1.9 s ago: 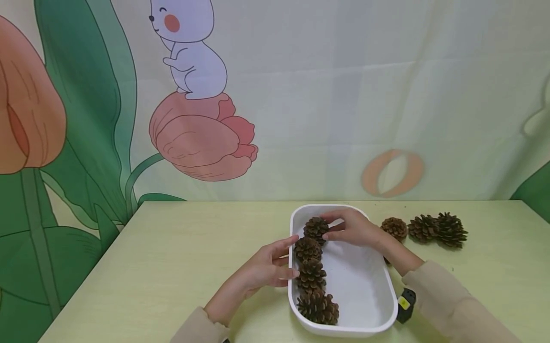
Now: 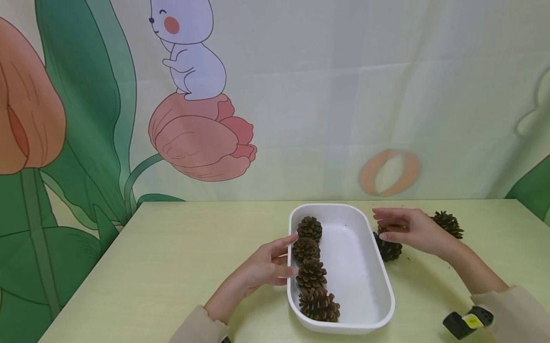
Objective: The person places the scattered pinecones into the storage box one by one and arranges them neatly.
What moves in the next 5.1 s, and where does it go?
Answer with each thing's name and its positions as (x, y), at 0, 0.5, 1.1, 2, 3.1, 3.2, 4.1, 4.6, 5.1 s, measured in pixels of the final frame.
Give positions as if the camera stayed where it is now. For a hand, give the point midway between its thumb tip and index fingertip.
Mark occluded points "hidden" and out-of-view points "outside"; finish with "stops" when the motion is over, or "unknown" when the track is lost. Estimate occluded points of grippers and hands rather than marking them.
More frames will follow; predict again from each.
dark round pinecone: (388, 247) (388, 247) (388, 245) (401, 245) (399, 260) (394, 263) (362, 278) (361, 286) (359, 297)
right hand: (367, 218) (375, 229) (371, 235) (383, 238) (382, 253) (377, 255) (349, 268) (350, 274) (347, 283)

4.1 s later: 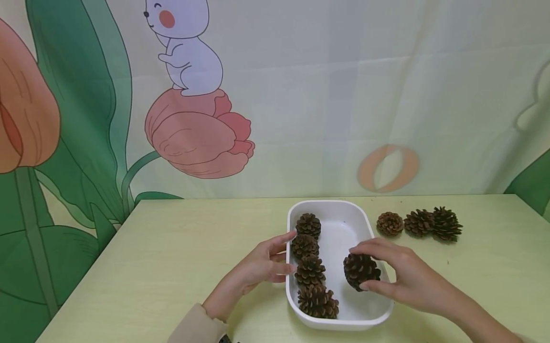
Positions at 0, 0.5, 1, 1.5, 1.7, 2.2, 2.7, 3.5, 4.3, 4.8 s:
dark round pinecone: (362, 271) (360, 280) (359, 290) (355, 300) stops
right hand: (348, 262) (349, 268) (346, 277) (344, 287) (343, 289) (350, 291) (350, 293) (348, 278) (372, 228) (378, 218)

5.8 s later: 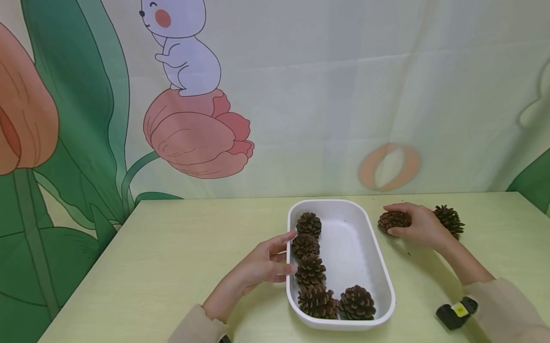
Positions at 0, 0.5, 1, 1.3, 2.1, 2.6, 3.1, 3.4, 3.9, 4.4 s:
light brown pinecone: (392, 223) (390, 223) (390, 223) (388, 226) (380, 234) (364, 241) (354, 249) (351, 255) (349, 266) (349, 271)
right hand: (378, 216) (378, 215) (380, 215) (379, 216) (372, 226) (357, 232) (346, 240) (343, 246) (339, 255) (338, 261)

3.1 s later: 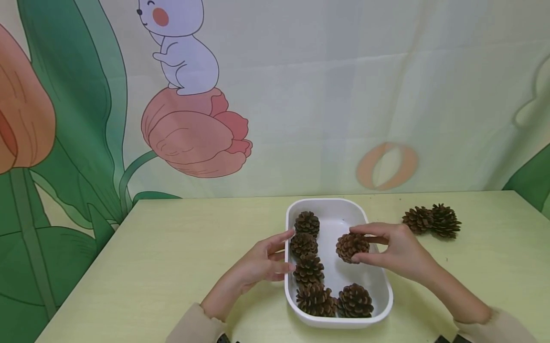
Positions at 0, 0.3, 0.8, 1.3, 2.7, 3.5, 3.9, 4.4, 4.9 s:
light brown pinecone: (352, 248) (349, 254) (347, 265) (347, 270) (352, 274) stops
right hand: (344, 239) (341, 245) (337, 254) (336, 259) (353, 246) (384, 212) (400, 204) (419, 197) (427, 196)

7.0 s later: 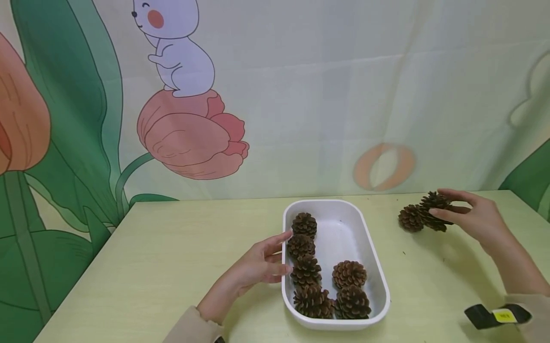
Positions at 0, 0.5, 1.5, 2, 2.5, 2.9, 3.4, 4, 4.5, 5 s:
large dark pinecone: (436, 212) (411, 215) (374, 226) (353, 230) (346, 236) (344, 244) (345, 248) stops
right hand: (422, 197) (401, 202) (366, 216) (348, 220) (339, 227) (337, 234) (337, 239) (338, 241) (346, 229) (372, 210)

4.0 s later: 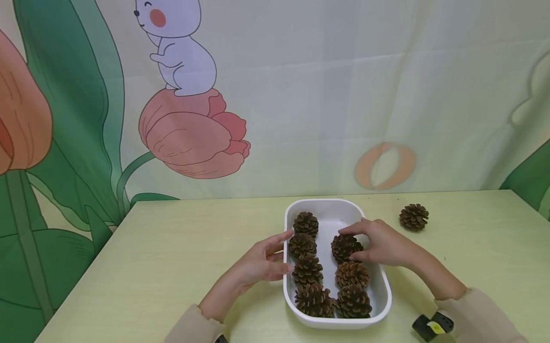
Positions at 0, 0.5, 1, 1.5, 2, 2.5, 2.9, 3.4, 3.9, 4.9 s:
medium brown pinecone: (413, 217) (413, 217) (413, 217) (413, 217) (413, 217) (413, 217) (414, 216) (412, 217) (409, 213) (397, 208)
right hand: (340, 239) (347, 227) (373, 208) (396, 195) (406, 197) (405, 202) (402, 204) (400, 206) (397, 203) (387, 198)

